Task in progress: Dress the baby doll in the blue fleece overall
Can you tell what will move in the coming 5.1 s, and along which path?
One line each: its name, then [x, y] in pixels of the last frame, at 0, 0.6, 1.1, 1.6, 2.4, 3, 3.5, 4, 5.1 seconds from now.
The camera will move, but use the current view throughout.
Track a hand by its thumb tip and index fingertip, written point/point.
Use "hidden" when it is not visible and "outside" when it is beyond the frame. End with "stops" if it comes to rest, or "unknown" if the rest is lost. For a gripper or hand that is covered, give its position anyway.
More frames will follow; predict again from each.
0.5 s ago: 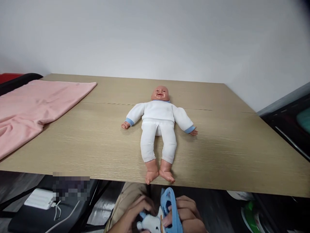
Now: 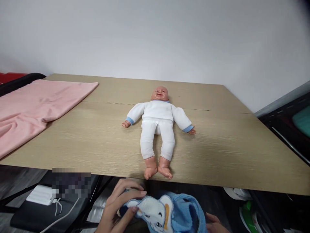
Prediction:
blue fleece overall with elephant patch: [170, 214] [146, 222] [155, 202] [150, 206] [158, 187] [154, 189] [154, 190] [159, 185] [154, 175]
left hand: [136, 208]/[144, 197] [138, 227]/[147, 217] outside/[149, 196] [141, 224]/[152, 208] [151, 193]/[144, 191] [145, 203]/[137, 186] [141, 213]/[157, 185] [148, 179]/[161, 169] [144, 167]/[146, 163]

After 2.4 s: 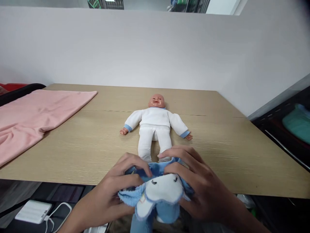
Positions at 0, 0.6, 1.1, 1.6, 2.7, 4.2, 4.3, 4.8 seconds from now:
blue fleece overall with elephant patch: [155, 194] [151, 196] [151, 197] [156, 192] [152, 183] [154, 173] [155, 172] [155, 161]
left hand: [148, 200]/[141, 199] [142, 211]/[134, 195] [138, 222]/[154, 193] [144, 186]/[158, 176] [142, 175]/[144, 171] [136, 163]/[140, 158] [136, 159]/[139, 156] [134, 156]/[138, 154]
right hand: [173, 184]/[165, 179] [161, 210]/[149, 187] [162, 204]/[152, 184] [163, 218]/[147, 186] [158, 181]/[151, 154] [161, 165]/[157, 169] [159, 162]/[157, 167] [154, 153]/[157, 155]

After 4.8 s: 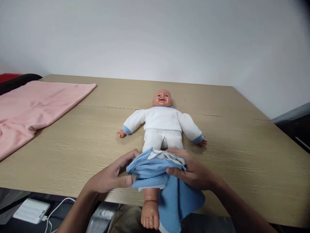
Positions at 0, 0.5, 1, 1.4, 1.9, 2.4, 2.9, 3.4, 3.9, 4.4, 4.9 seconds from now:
blue fleece overall with elephant patch: [163, 181] [159, 163] [167, 169] [173, 170] [173, 170] [177, 177] [177, 171] [178, 169] [179, 183] [181, 193] [180, 196]
left hand: [137, 177]/[141, 168] [137, 137]/[138, 144] [169, 160]/[166, 142] [178, 167]/[174, 144] [178, 162]/[176, 149] [172, 192]/[172, 171] [175, 175]/[180, 165] [174, 171]/[177, 162] [170, 174]/[173, 167] [168, 185]/[163, 187] [170, 183]/[173, 178]
right hand: [163, 171]/[166, 170] [168, 150]/[171, 149] [180, 148]/[176, 150] [187, 155]/[183, 149] [184, 159]/[180, 158] [185, 174]/[185, 171] [193, 173]/[189, 179] [186, 171]/[182, 160] [190, 183]/[183, 174] [189, 200]/[187, 197] [191, 209]/[186, 192]

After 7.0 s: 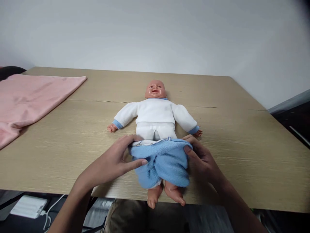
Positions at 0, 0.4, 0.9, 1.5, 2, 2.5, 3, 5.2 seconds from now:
blue fleece overall with elephant patch: [160, 161] [159, 159] [161, 148] [157, 138] [158, 130] [158, 137] [161, 134] [162, 137]
left hand: [147, 161]/[146, 145] [143, 144]/[141, 139] [141, 134]/[142, 123] [144, 116]/[139, 117] [144, 109]/[141, 112] [138, 122]/[141, 120] [138, 119]/[142, 118] [141, 114]/[142, 113]
right hand: [183, 146]/[182, 151] [174, 149]/[182, 155] [178, 134]/[172, 129] [168, 121]/[167, 118] [168, 109]/[170, 113] [176, 121]/[173, 118] [176, 117]/[172, 118] [179, 114]/[178, 114]

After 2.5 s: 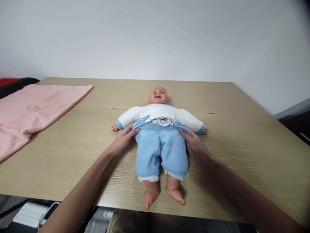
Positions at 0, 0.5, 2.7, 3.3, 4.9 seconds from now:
left hand: [141, 129]/[144, 127] [142, 126]/[145, 124] [144, 121]/[145, 120] [144, 121]/[140, 127] [141, 125]/[142, 121]
right hand: [179, 128]/[175, 125] [179, 124]/[175, 125] [182, 121]/[180, 121] [175, 121]/[175, 122] unknown

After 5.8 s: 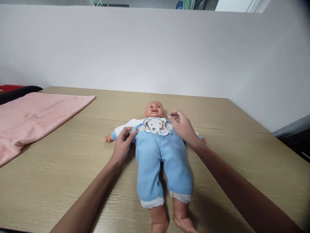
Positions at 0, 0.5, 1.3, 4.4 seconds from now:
left hand: [137, 130]/[136, 132] [131, 129]/[131, 131] [121, 130]/[121, 132] [145, 122]/[147, 124]
right hand: [168, 115]/[168, 116] [129, 129]/[122, 130] [139, 125]/[129, 127] [157, 122]/[161, 125]

